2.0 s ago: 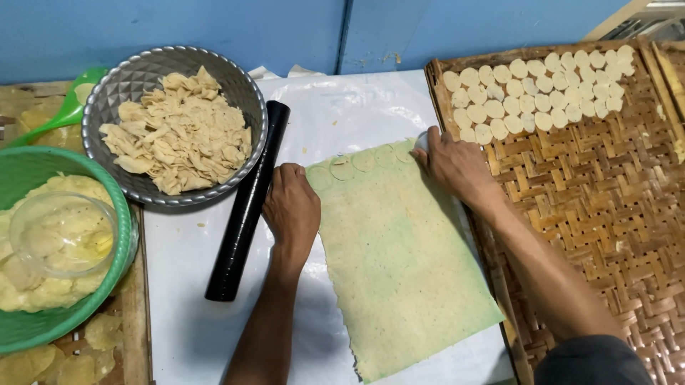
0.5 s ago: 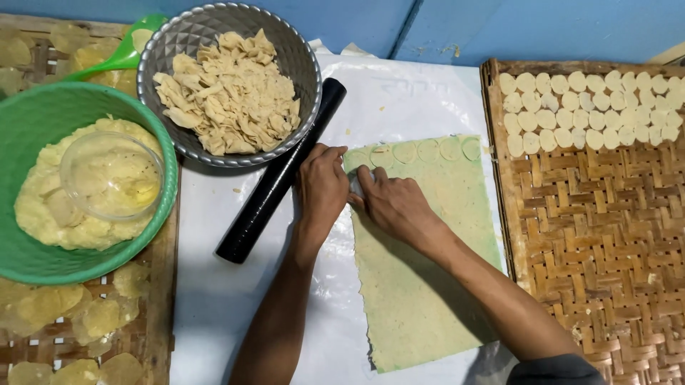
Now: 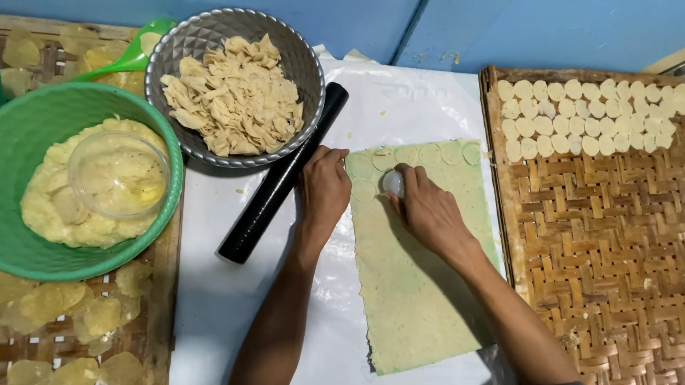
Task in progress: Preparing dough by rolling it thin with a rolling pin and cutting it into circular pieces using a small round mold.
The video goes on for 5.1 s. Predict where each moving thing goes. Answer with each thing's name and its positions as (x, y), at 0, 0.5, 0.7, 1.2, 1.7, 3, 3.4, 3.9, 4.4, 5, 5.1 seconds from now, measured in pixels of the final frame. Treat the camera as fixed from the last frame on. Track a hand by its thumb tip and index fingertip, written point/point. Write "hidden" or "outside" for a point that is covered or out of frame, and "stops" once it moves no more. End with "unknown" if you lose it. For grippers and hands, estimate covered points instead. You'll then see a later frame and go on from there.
small round translucent mold: (393, 183) (383, 177) (382, 177) (385, 181) (410, 176) (441, 178) (431, 171) (431, 174) (462, 174) (453, 174) (453, 171)
right hand: (391, 193)/(400, 171) (373, 182)/(393, 173) (378, 187)/(392, 171) (380, 186)/(391, 170) (404, 185)/(416, 166) (433, 188)/(447, 167) (422, 178)/(438, 170) (425, 180)/(438, 172) (456, 187)/(467, 167) (450, 181)/(460, 172) (447, 176)/(459, 170)

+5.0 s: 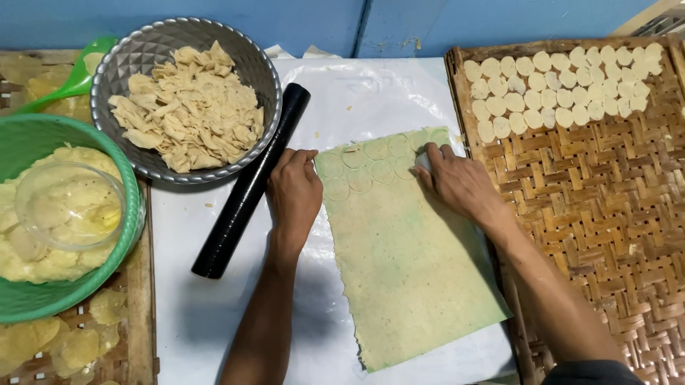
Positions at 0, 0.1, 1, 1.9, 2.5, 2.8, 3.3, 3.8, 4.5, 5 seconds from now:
small round translucent mold: (424, 161) (424, 158) (450, 158) (416, 179) (337, 209) (337, 210) (372, 204) (363, 201) (359, 198) (396, 195)
right hand: (422, 169)/(431, 158) (418, 164)/(430, 156) (446, 167)/(459, 157) (409, 191)/(426, 167) (329, 219)/(348, 199) (332, 222)/(343, 199) (368, 215)/(375, 190) (358, 212)/(367, 187) (353, 206)/(365, 186) (390, 207)/(399, 183)

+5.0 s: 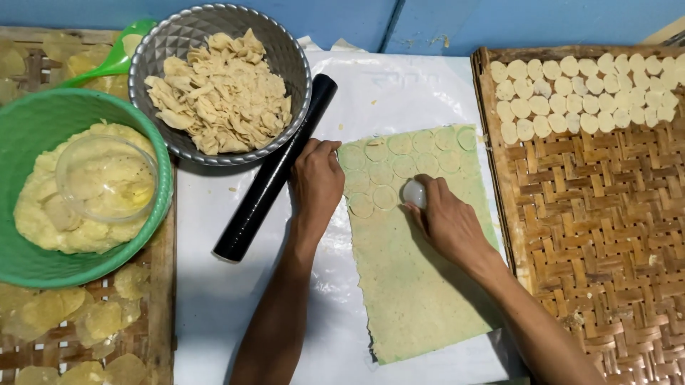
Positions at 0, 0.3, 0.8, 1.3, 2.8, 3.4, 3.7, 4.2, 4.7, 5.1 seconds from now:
small round translucent mold: (414, 192) (406, 192) (404, 187) (423, 188) (421, 176) (453, 180) (444, 174) (441, 173) (481, 176) (469, 177)
right hand: (408, 203)/(419, 180) (403, 201)/(409, 178) (396, 194)/(412, 178) (417, 194)/(427, 182) (415, 182)/(428, 176) (444, 193)/(459, 173) (441, 185)/(451, 167) (434, 176)/(449, 172) (473, 184)/(486, 167) (465, 185)/(479, 172)

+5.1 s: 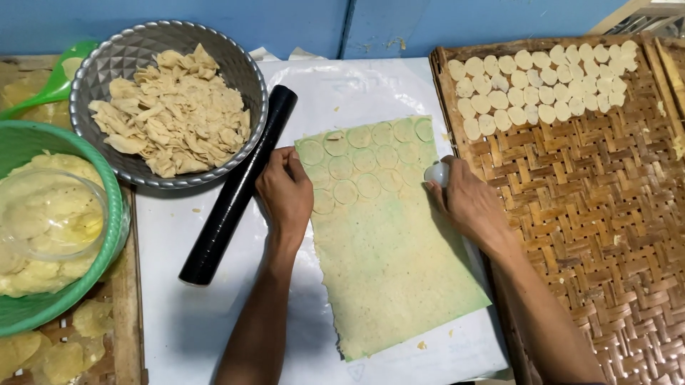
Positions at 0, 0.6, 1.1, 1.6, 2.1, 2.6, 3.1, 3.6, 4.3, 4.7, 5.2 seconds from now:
small round translucent mold: (437, 174) (434, 171) (332, 228) (319, 228) (328, 224) (351, 222) (345, 214) (382, 214) (370, 210) (410, 204) (395, 199)
right hand: (433, 183)/(446, 168) (430, 177)/(443, 170) (327, 244)/(333, 212) (318, 240)/(328, 215) (318, 235)/(324, 213) (343, 234)/(351, 208) (336, 227)/(347, 203) (376, 225)/(385, 201) (364, 216)/(376, 200) (406, 213)/(413, 190) (386, 208)/(402, 198)

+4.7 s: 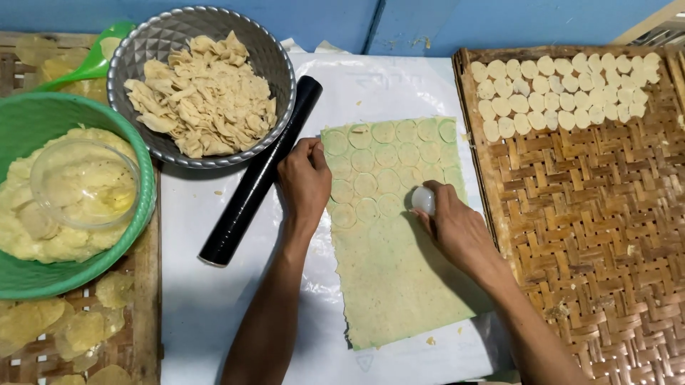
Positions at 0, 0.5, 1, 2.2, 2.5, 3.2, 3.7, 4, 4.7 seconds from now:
small round translucent mold: (424, 200) (409, 195) (409, 198) (428, 197) (441, 193) (446, 189) (443, 186) (460, 221) (448, 295)
thin dough sheet on green board: (400, 228) (399, 226) (401, 229) (400, 230) (403, 229) (392, 216) (393, 218) (391, 216) (394, 202)
left hand: (317, 149)/(322, 148) (317, 149)/(322, 147) (317, 149)/(323, 147) (316, 151)/(322, 148) (319, 150)/(324, 146) (311, 138)/(315, 131) (315, 139)/(317, 132) (313, 137)/(316, 132) (319, 138)/(318, 127)
right hand: (419, 209)/(428, 187) (400, 203)/(416, 194) (404, 203)/(412, 191) (420, 203)/(434, 194) (437, 195)/(446, 188) (442, 196)/(452, 180) (436, 194)/(449, 184) (456, 227)/(462, 213) (446, 299)/(438, 280)

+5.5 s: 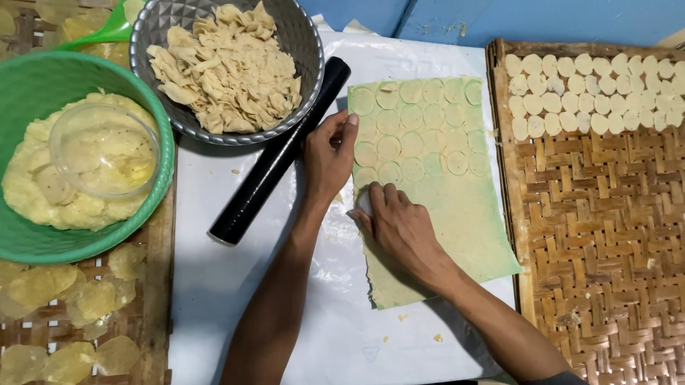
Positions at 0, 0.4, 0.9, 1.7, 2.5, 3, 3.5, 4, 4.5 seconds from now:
small round translucent mold: (366, 201) (361, 197) (403, 199) (388, 194) (421, 195) (414, 186) (418, 183) (442, 186) (438, 179)
right hand: (356, 211)/(374, 191) (356, 205)/(371, 192) (397, 209)/(407, 185) (381, 202)/(396, 187) (416, 206)/(426, 182) (402, 192)/(420, 183) (409, 188)/(421, 178) (435, 192)/(447, 174) (429, 183)/(443, 182)

